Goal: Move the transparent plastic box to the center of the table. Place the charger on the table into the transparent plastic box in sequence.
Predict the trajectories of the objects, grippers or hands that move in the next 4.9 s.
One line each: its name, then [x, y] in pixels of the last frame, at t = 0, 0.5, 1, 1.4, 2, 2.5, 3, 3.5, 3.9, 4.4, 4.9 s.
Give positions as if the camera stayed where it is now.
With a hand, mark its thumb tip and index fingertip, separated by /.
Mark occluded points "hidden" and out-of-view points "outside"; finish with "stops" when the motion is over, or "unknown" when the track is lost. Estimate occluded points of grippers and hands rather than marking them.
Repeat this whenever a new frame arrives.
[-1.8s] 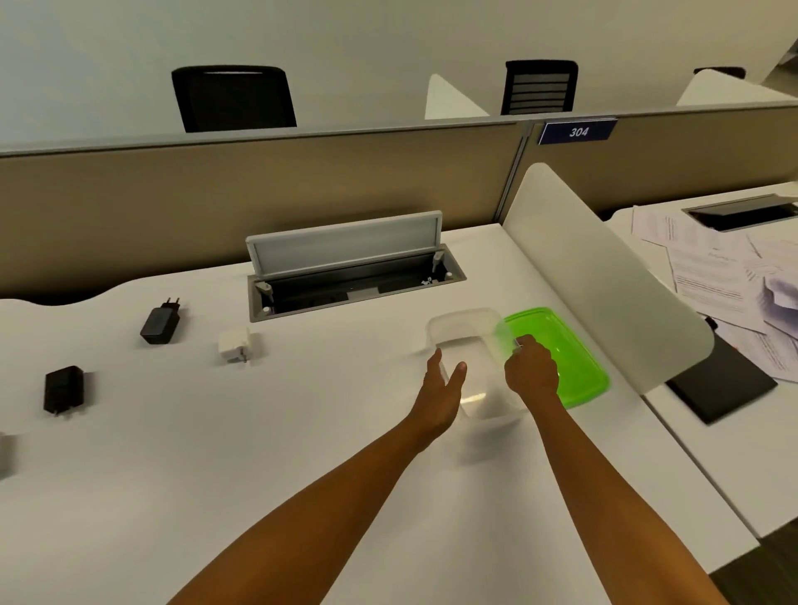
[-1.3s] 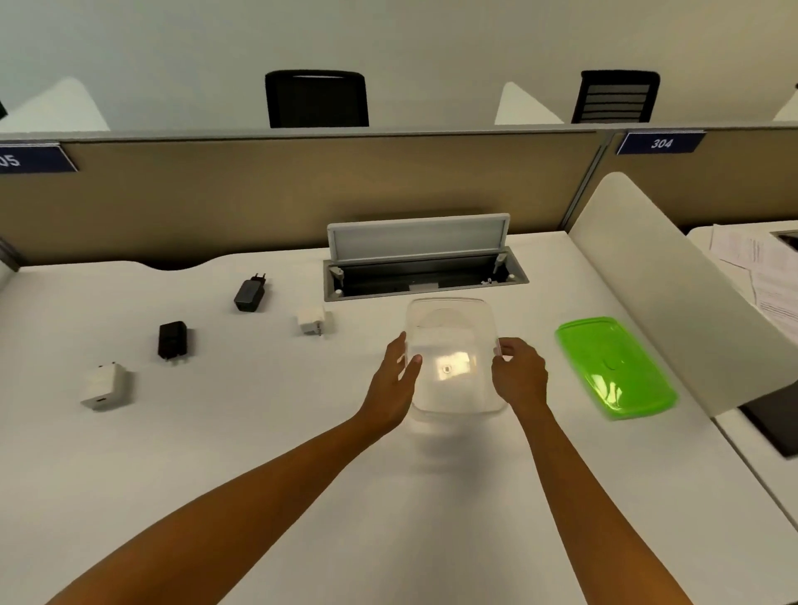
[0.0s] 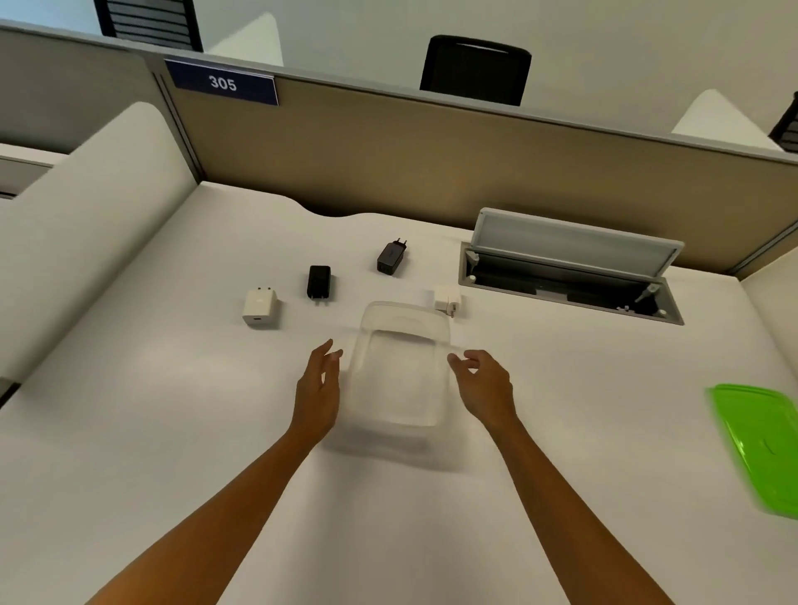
white charger with plug adapter: [446, 301] [446, 301] [458, 300] [428, 312] [392, 402] [392, 413] stops
black charger: [319, 282] [319, 282] [319, 282] [319, 282] [319, 282] [319, 282] [319, 282] [325, 291] [375, 312] [394, 382] [400, 386]
left hand: [333, 356]/[333, 341] [327, 403]/[329, 375] [325, 402]/[328, 374] [327, 403]/[328, 375] [325, 402]/[328, 374] [326, 402]/[328, 373] [321, 390]/[307, 361] [321, 390]/[307, 362] [321, 391]/[308, 361] [321, 393]/[308, 362] [285, 351]/[276, 329]
right hand: [452, 357]/[465, 354] [461, 318]/[446, 287] [459, 319]/[456, 295] [413, 331]/[427, 298] [391, 423]/[390, 396] [379, 392]/[383, 377] [343, 273]/[336, 265] [338, 291]/[328, 277] [372, 338]/[366, 309] [399, 384]/[398, 370] [408, 343]/[404, 332]

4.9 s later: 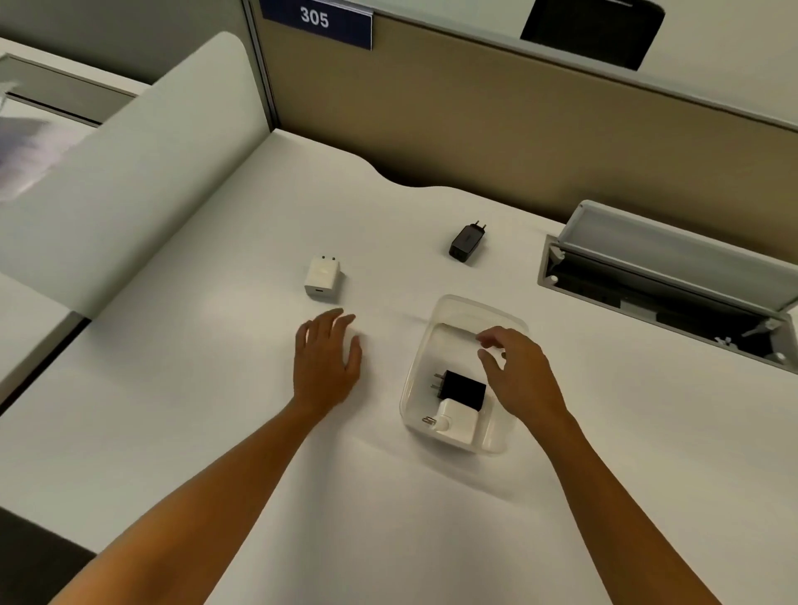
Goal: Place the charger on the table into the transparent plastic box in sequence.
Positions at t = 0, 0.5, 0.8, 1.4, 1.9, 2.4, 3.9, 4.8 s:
white square charger: [323, 277] [325, 285] [361, 282] [482, 358] [469, 362] stops
dark gray charger: [466, 242] [466, 242] [466, 242] [466, 242] [466, 242] [466, 242] [463, 332] [467, 335]
left hand: [346, 332]/[339, 306] [307, 283]/[344, 269] [367, 296]/[371, 263] [474, 367]/[490, 334] [485, 341]/[502, 313] [380, 336]/[368, 304] [379, 337]/[367, 312] [380, 338]/[368, 312]
right hand: [483, 350]/[479, 336] [514, 354]/[510, 339] [515, 356]/[512, 338] [527, 368]/[540, 350] [528, 359]/[541, 345] [490, 260]/[504, 249] [486, 362]/[474, 315] [490, 359]/[482, 328]

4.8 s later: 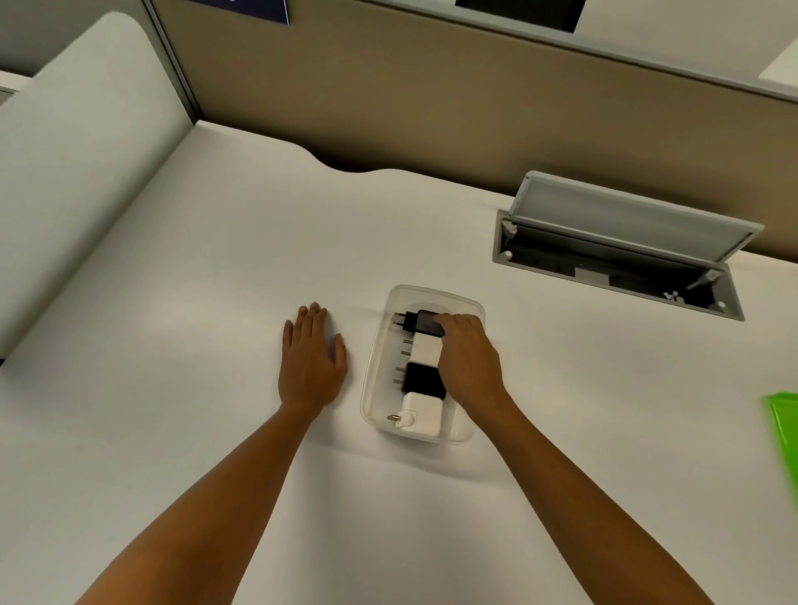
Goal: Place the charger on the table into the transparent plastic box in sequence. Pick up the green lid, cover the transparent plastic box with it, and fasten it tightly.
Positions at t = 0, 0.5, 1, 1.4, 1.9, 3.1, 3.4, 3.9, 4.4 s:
green plastic lid: [787, 434] [787, 434] [787, 434] [787, 434] [726, 445] [420, 345] [405, 347] [406, 350] [409, 354]
left hand: [336, 338]/[321, 311] [351, 312]/[336, 287] [519, 365]/[516, 332] [570, 383]/[574, 357] [544, 390]/[554, 373] [410, 358]/[397, 336] [386, 354]/[374, 331] [397, 301]/[382, 311] [395, 280]/[385, 318]
right hand: [449, 346]/[439, 315] [533, 374]/[524, 356] [664, 444]/[665, 424] [749, 463]/[793, 451] [756, 476]/[755, 444] [497, 385]/[509, 362] [465, 375]/[485, 350] [487, 322]/[488, 337] [486, 298]/[482, 337]

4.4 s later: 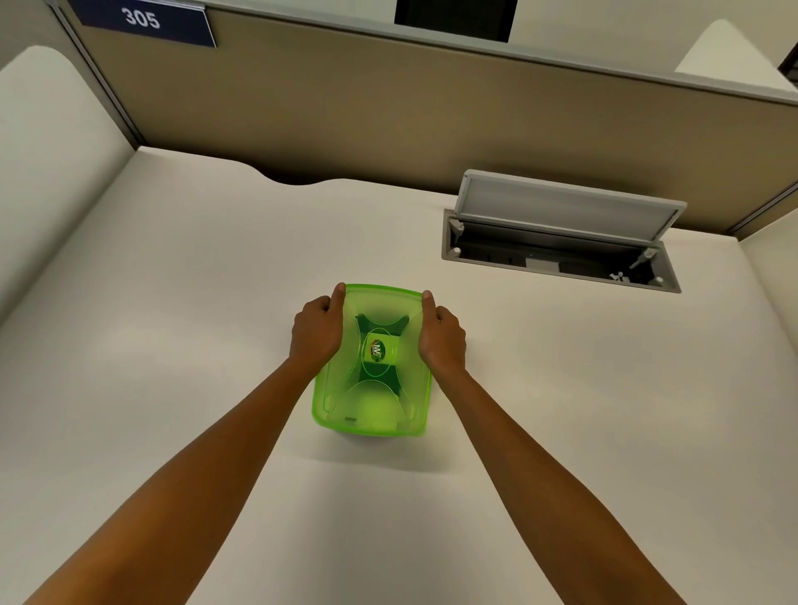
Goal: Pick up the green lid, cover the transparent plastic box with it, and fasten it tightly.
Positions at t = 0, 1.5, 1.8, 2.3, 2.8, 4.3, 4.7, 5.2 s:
transparent plastic box: [374, 364] [413, 348] [420, 354] [421, 349] [421, 347] [421, 354] stops
green plastic lid: [375, 358] [413, 336] [420, 342] [421, 340] [421, 340] [422, 347] stops
left hand: [339, 285]/[334, 322] [343, 350]/[372, 372] [343, 350]/[353, 380] [348, 311]/[355, 341] [359, 301]/[349, 314] [404, 326]/[402, 297] [401, 320]/[393, 293] [361, 311]/[368, 306]
right hand: [429, 293]/[429, 331] [488, 341]/[486, 354] [496, 346]/[483, 371] [508, 351]/[490, 355] [501, 321]/[489, 358] [434, 324]/[439, 300] [444, 322]/[455, 299] [472, 332]/[494, 322]

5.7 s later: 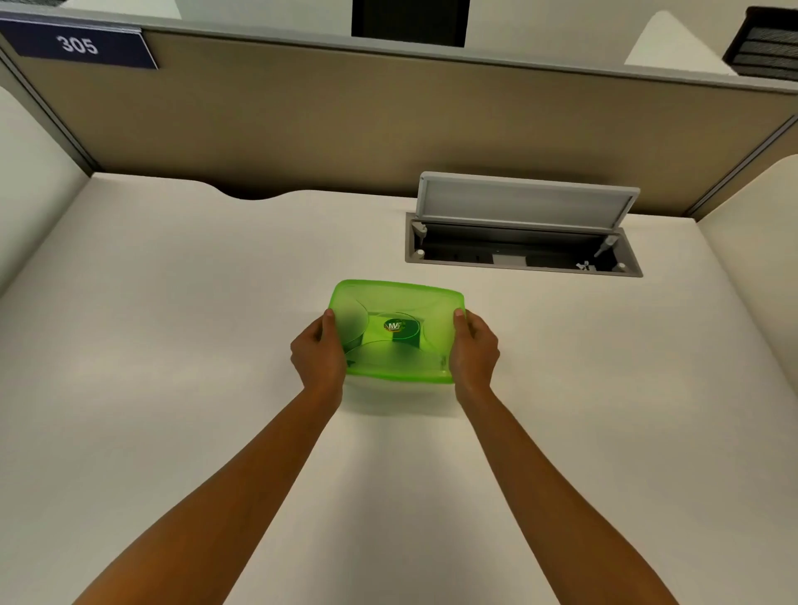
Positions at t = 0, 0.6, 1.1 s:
transparent plastic box: [397, 337] [419, 279] [420, 275]
green plastic lid: [397, 331] [419, 272] [420, 269]
left hand: [325, 313]/[342, 336] [355, 259]/[362, 286] [354, 258]/[358, 273]
right hand: [461, 312]/[453, 317] [482, 256]/[473, 264] [482, 251]/[487, 259]

